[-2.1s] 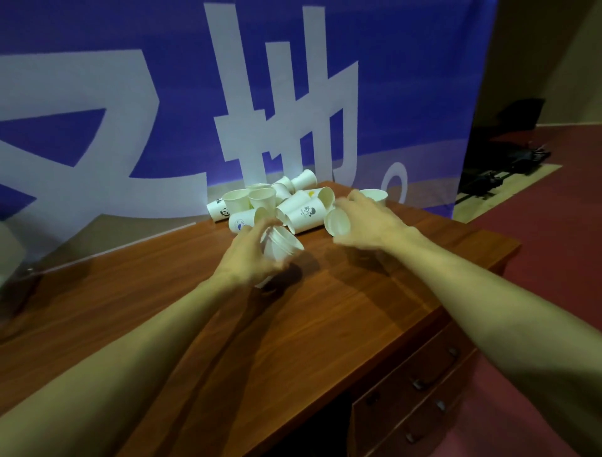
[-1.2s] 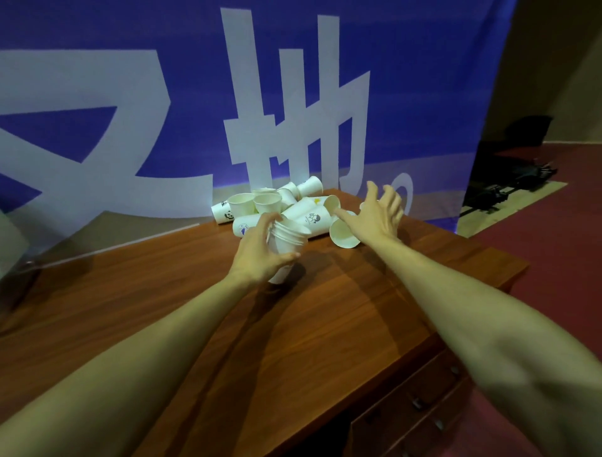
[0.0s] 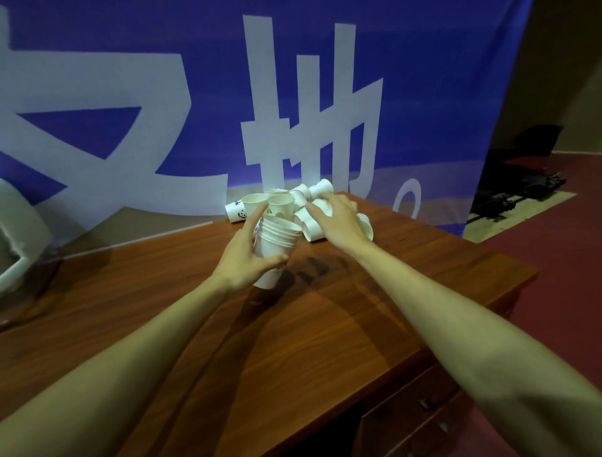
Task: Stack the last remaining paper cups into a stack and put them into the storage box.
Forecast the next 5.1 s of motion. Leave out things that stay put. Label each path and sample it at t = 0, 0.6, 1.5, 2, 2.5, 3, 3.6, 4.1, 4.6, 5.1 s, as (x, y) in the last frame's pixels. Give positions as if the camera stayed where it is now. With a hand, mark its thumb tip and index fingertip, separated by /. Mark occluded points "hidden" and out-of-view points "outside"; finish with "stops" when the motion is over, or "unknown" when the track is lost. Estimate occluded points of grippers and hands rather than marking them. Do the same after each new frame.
stack of white paper cups: (275, 250) (260, 245) (258, 248) (238, 250) (224, 249) (225, 247) (213, 244) (206, 244) (204, 234) (211, 231)
white paper cup: (365, 227) (353, 230) (272, 225) hidden hidden hidden hidden hidden hidden hidden
paper cup with dark emblem: (314, 232) (314, 232) (314, 232) (310, 229) (264, 195) hidden hidden hidden hidden hidden
paper cup with green logo: (281, 205) (281, 205) (281, 205) (281, 205) (281, 205) (281, 205) (281, 205) (281, 205) (279, 217) (231, 187)
left hand: (287, 257)/(268, 202) (270, 254)/(257, 209) (273, 266)/(254, 210) (250, 252)/(223, 213) (239, 263)/(224, 211) (230, 264)/(225, 211) (225, 260)/(219, 216) (217, 260)/(207, 194) (216, 240)/(194, 200) (224, 242)/(203, 192)
right hand: (308, 201)/(313, 201) (353, 230)/(363, 217) (280, 202)/(276, 219) (311, 216)/(330, 222) (264, 194)/(278, 180) (250, 212)/(270, 197) (263, 202)/(286, 192) (210, 197)/(206, 211) (254, 206)/(278, 189) (232, 166)/(234, 164)

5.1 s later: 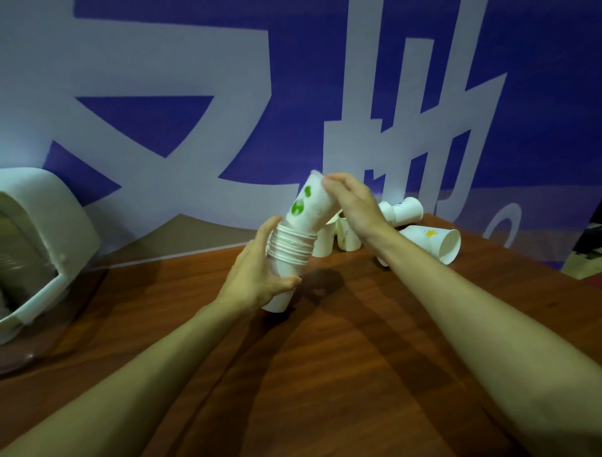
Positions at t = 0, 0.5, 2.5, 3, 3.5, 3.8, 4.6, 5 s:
stack of white paper cups: (287, 265) (292, 251) (150, 358) (161, 357) (284, 313) (320, 269) (302, 281) (317, 296)
white paper cup with small print: (325, 238) (325, 238) (267, 313) (197, 268) hidden hidden hidden hidden
white paper cup with dark print: (348, 235) (348, 236) (179, 286) hidden hidden hidden hidden hidden
paper cup with black logo: (406, 244) (406, 244) (406, 244) (406, 244) (406, 244) (404, 247) (359, 206) hidden
left hand: (303, 282)/(282, 211) (300, 269)/(278, 194) (179, 388)/(141, 256) (183, 404)/(146, 260) (300, 340)/(282, 243) (336, 298)/(317, 214) (313, 309)/(302, 219) (324, 324)/(329, 225)
right hand: (325, 180)/(324, 176) (323, 209)/(344, 191) (242, 297)/(234, 222) (197, 211)/(228, 185) (326, 225)/(331, 224) (424, 232)/(427, 219) (388, 206)/(387, 204) (381, 234)/(369, 232)

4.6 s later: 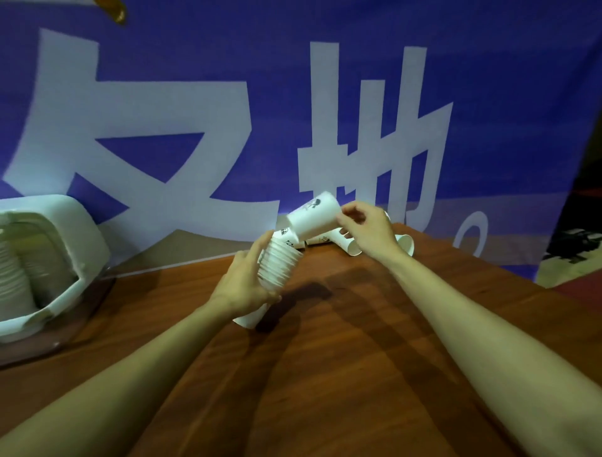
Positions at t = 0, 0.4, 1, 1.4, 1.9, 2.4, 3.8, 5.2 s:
stack of white paper cups: (271, 276) (280, 285) (300, 260) (254, 276) (242, 278) (271, 250) (239, 262) (241, 263)
paper cup with yellow logo: (404, 245) (404, 245) (386, 245) (303, 225) hidden hidden hidden hidden
left hand: (281, 298)/(271, 227) (287, 307)/(288, 230) (306, 281)/(303, 222) (264, 299)/(255, 230) (253, 305)/(248, 257) (286, 259)/(270, 228) (255, 281)/(235, 216) (248, 287)/(235, 243)
right hand: (337, 215)/(336, 214) (329, 236)/(322, 235) (375, 249)/(399, 236) (313, 201)/(315, 207) (286, 228)/(292, 234) (340, 233)/(360, 224) (295, 199)/(281, 207) (277, 239)/(269, 231)

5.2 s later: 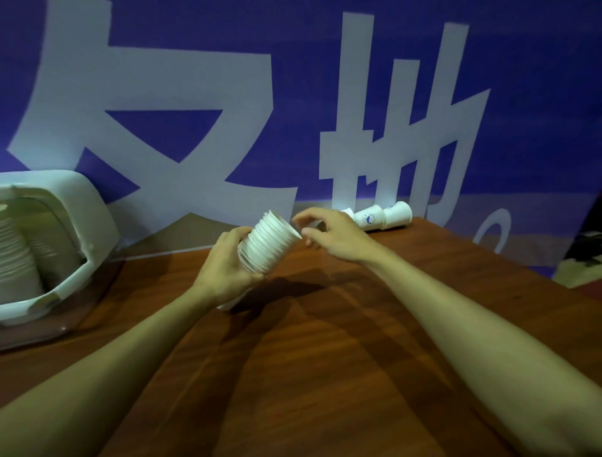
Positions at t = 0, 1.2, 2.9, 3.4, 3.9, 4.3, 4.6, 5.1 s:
stack of white paper cups: (261, 253) (278, 244) (271, 248) (199, 272) (52, 321) (41, 335) outside outside
white paper cup: (344, 216) (315, 213) hidden hidden hidden hidden hidden hidden
paper cup with round blue logo: (369, 219) (369, 219) (319, 243) (249, 247) (34, 270) hidden hidden hidden
white paper cup with black mark: (397, 215) (397, 215) (346, 234) (307, 238) (103, 234) (33, 287) hidden hidden
left hand: (268, 280)/(255, 232) (287, 263)/(275, 216) (280, 268)/(276, 228) unknown
right hand: (301, 229)/(292, 220) (332, 215)/(327, 214) (324, 243)/(330, 244) (276, 241)/(286, 239) (113, 269)/(58, 215) (42, 257)/(29, 237) outside outside

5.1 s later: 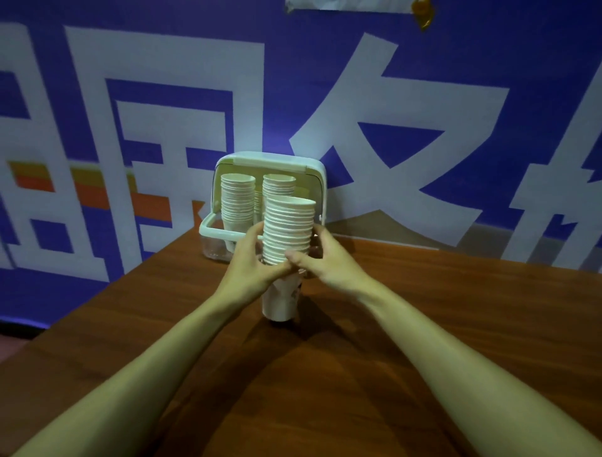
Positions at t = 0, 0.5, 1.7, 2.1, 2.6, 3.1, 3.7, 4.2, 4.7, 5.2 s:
stack of white paper cups: (286, 254) (289, 242) (298, 212) stops
clear storage box lid with white handle: (269, 164) (269, 164) (269, 164) (269, 164) (273, 164) (268, 175) (269, 182) (265, 192) (265, 208) (265, 213)
left hand: (303, 264)/(282, 221) (299, 255)/(287, 210) (291, 207)/(288, 198) (269, 189)/(271, 180) (243, 164)/(237, 146) (236, 178)/(236, 164) (233, 188)/(233, 171) (234, 196)/(231, 184) (229, 220)/(228, 215) (233, 240)/(232, 222)
right hand: (284, 253)/(296, 225) (286, 236)/(298, 209) (297, 211)/(316, 195) (309, 193)/(319, 191) (291, 177)/(304, 160) (287, 181)/(301, 169) (299, 188)/(301, 178) (290, 199)/(293, 197) (291, 224)/(294, 221) (294, 239)/(290, 228)

